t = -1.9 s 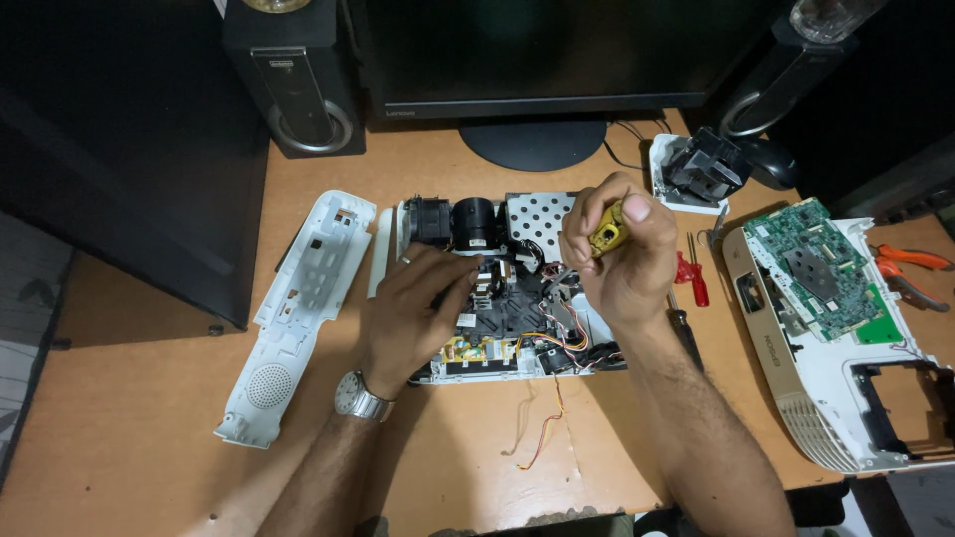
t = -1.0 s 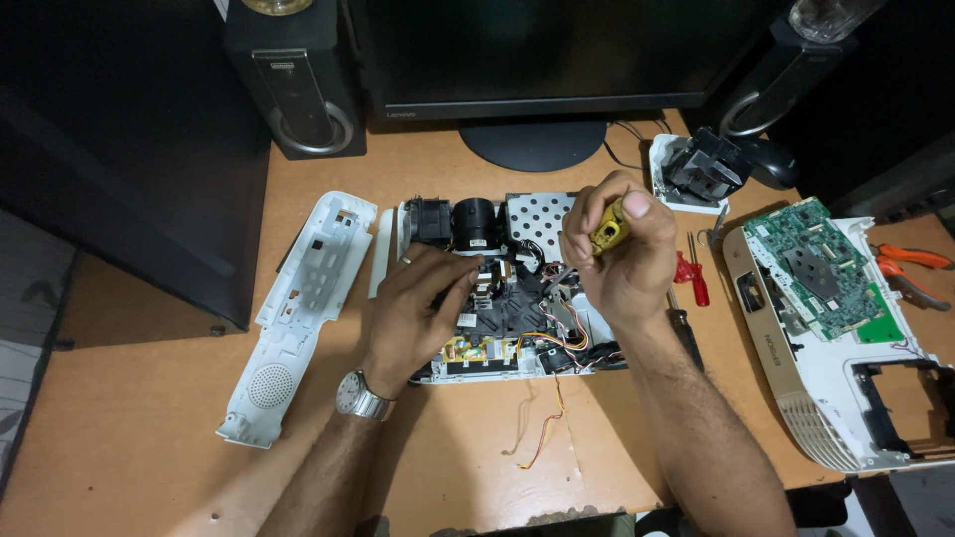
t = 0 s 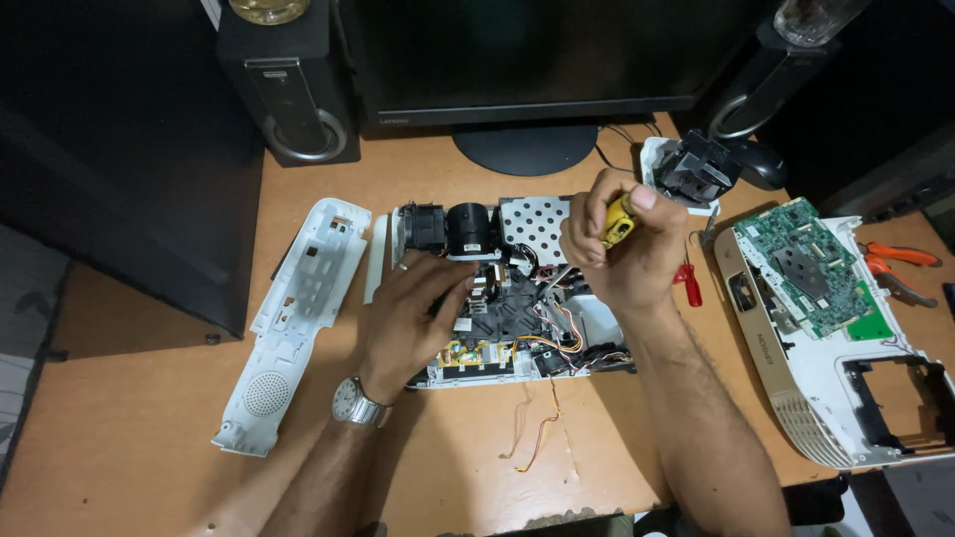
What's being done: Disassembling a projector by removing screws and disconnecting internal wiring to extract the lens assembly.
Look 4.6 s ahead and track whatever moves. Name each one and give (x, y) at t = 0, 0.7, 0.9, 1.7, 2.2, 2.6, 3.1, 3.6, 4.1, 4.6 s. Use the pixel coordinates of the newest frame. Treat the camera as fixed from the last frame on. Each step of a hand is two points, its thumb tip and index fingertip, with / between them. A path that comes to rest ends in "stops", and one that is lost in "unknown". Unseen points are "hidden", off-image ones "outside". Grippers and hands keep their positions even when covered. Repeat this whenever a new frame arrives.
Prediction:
yellow-handled screwdriver: (615, 225) (598, 231) (582, 249) (597, 232) (593, 232) (599, 231) (601, 229) (604, 227) (582, 229) (608, 234)
right hand: (641, 194)/(602, 228) (616, 206)/(580, 237) (595, 236)/(565, 264) (616, 204)/(580, 230) (609, 204)/(575, 230) (616, 202)/(579, 230) (620, 203)/(584, 229) (626, 198)/(588, 226) (606, 194)/(579, 198) (630, 216)/(592, 241)

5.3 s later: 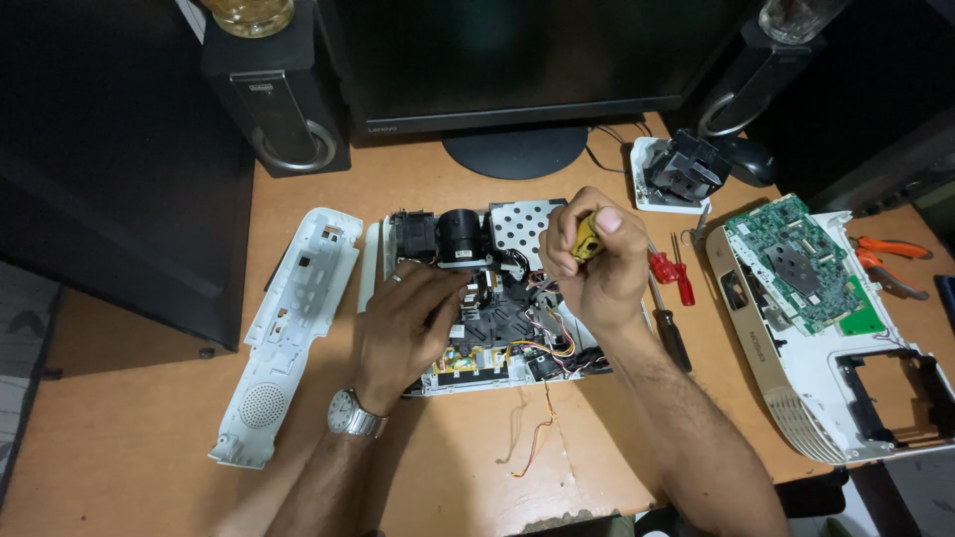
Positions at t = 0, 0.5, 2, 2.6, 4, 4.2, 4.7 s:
yellow-handled screwdriver: (585, 240) (588, 240) (581, 233) (598, 242) (662, 295) (704, 303) (733, 300)
left hand: (461, 288)/(471, 279) (460, 287)/(471, 282) (394, 257)/(374, 228) (424, 255)/(371, 249) (463, 267)/(372, 222) (463, 267)/(371, 220) (449, 274)/(377, 217)
right hand: (601, 216)/(566, 245) (606, 215)/(572, 243) (601, 202)/(564, 222) (646, 199)/(572, 257) (695, 297)/(626, 323) (754, 315)/(661, 334) (779, 297)/(682, 326)

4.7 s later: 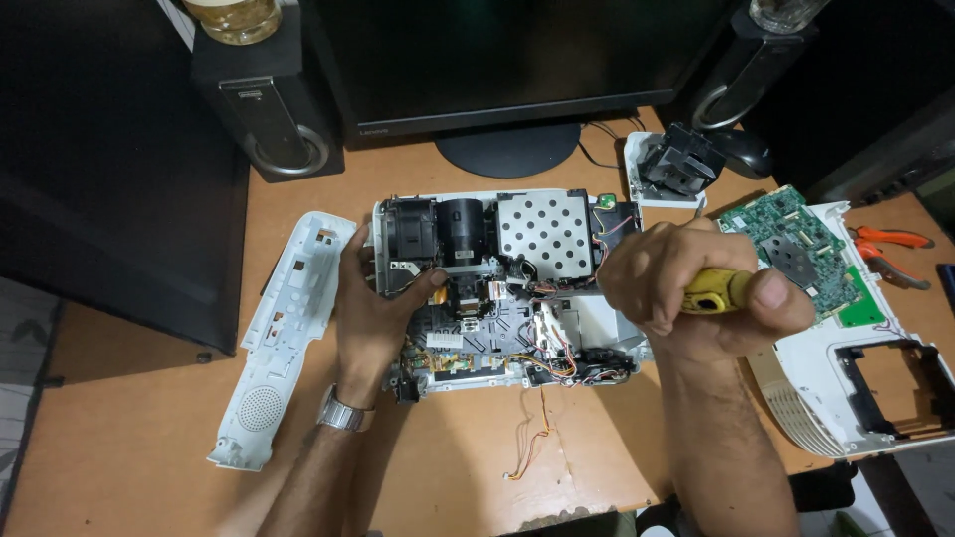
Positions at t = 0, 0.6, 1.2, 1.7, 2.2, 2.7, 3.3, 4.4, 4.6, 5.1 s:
yellow-handled screwdriver: (707, 292) (723, 279) (633, 292) (620, 294) (622, 297) (599, 289) (578, 239) (567, 227) (572, 232) (583, 234)
left hand: (437, 272)/(366, 218) (446, 277)/(370, 221) (451, 274)/(364, 225) (452, 270)/(366, 225) (452, 271)/(368, 228) (449, 265)/(367, 227) (446, 260)/(379, 245) (327, 231)/(363, 248) (355, 229)/(371, 221) (548, 285)/(550, 287)
right hand: (750, 288)/(660, 319) (776, 258)/(679, 306) (661, 291)/(601, 318) (641, 295)/(592, 322) (641, 297)/(591, 323) (616, 289)/(574, 312) (595, 204)/(553, 244) (579, 180)/(558, 241) (571, 185)/(550, 210) (590, 184)/(572, 218)

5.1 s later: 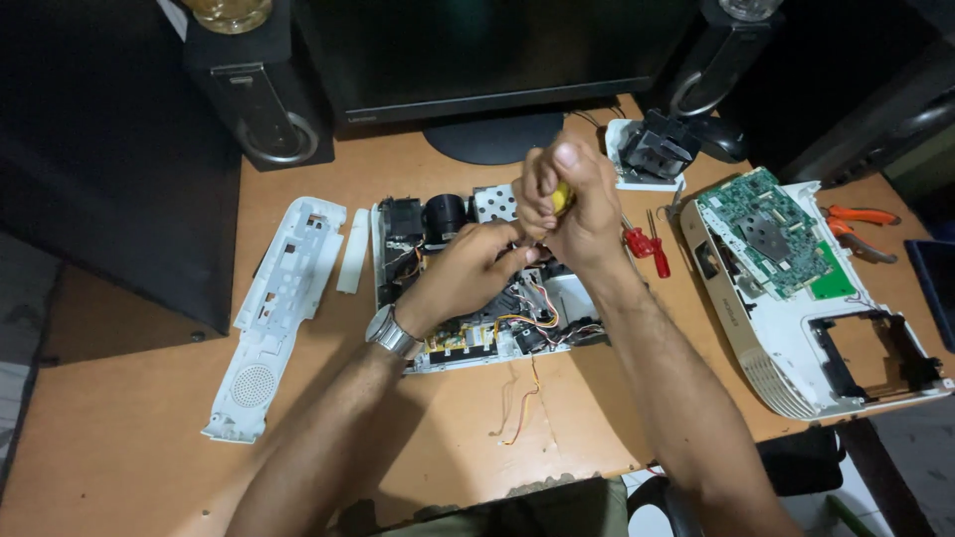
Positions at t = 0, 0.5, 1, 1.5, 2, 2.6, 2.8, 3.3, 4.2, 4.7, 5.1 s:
yellow-handled screwdriver: (558, 200) (521, 227) (528, 231) (534, 229) (543, 217) (532, 215) (541, 204) (539, 203) (554, 198) (555, 195) (568, 189)
left hand: (529, 255)/(532, 259) (526, 256)/(522, 262) (528, 255)/(529, 260) (532, 254)/(532, 256) (539, 255)/(527, 253) (524, 259)/(530, 256) (536, 258)/(526, 260) (533, 254)/(514, 253) (526, 258)/(518, 247) (504, 243)/(511, 236) (506, 251)/(511, 245)
right hand: (564, 150)/(549, 186) (497, 172)/(496, 216) (521, 192)/(543, 199) (517, 239)/(516, 212) (512, 239)/(520, 196) (505, 215)/(516, 181) (524, 228)/(522, 161) (522, 241)/(528, 213) (526, 251)/(541, 203) (529, 249)/(530, 207) (542, 245)/(542, 200)

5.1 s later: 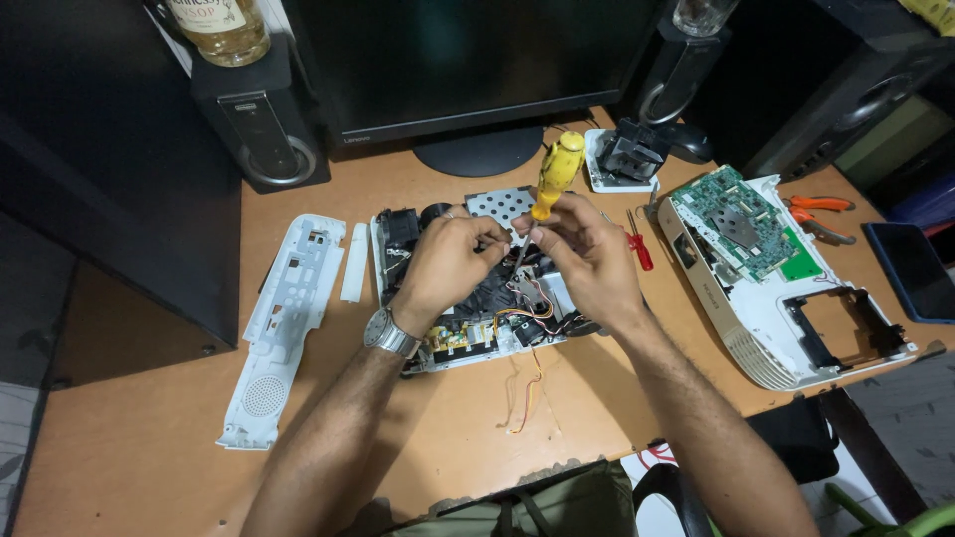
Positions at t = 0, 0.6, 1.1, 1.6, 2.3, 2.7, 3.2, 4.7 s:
yellow-handled screwdriver: (554, 183) (596, 148) (749, 136) (761, 179) (755, 170) (759, 175) (720, 179) (553, 156)
left hand: (501, 247)/(505, 242) (505, 264)/(513, 249) (520, 240)/(524, 226) (589, 153)/(588, 156) (593, 159)/(591, 155) (579, 147)/(578, 143) (416, 211)/(419, 209) (400, 277)/(409, 242)
right hand: (534, 236)/(531, 195) (556, 206)/(560, 157) (685, 158)/(717, 130) (706, 183)/(739, 169) (702, 182)/(727, 163) (703, 180)/(730, 170) (666, 180)/(704, 162) (526, 171)/(553, 106)

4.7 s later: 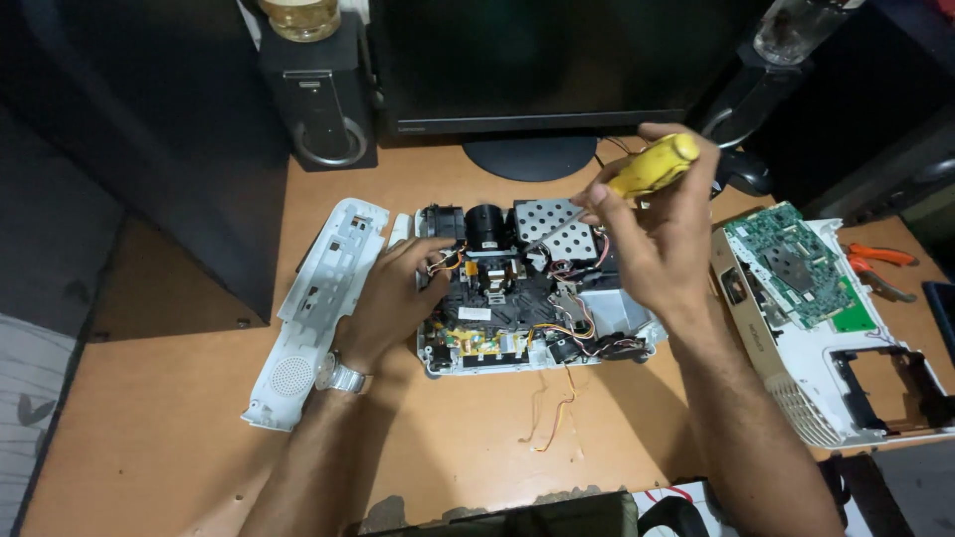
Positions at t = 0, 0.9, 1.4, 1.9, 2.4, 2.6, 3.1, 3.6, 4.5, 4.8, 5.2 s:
yellow-handled screwdriver: (634, 178) (632, 200) (619, 214) (579, 199) (572, 182) (569, 179) (564, 180) (571, 185) stops
left hand: (442, 276)/(456, 242) (444, 274)/(459, 242) (443, 275)/(459, 241) (444, 276)/(460, 244) (444, 276)/(461, 244) (452, 280)/(458, 243) (532, 241)/(522, 250) (525, 233)/(527, 249) (524, 240)/(530, 249) (523, 240)/(527, 250) (522, 236)/(521, 253)
right hand: (601, 190)/(644, 125) (599, 206)/(639, 156) (588, 225)/(619, 177) (564, 213)/(580, 166) (558, 202)/(572, 151) (547, 199)/(575, 153) (543, 204)/(563, 154) (557, 205)/(569, 160) stops

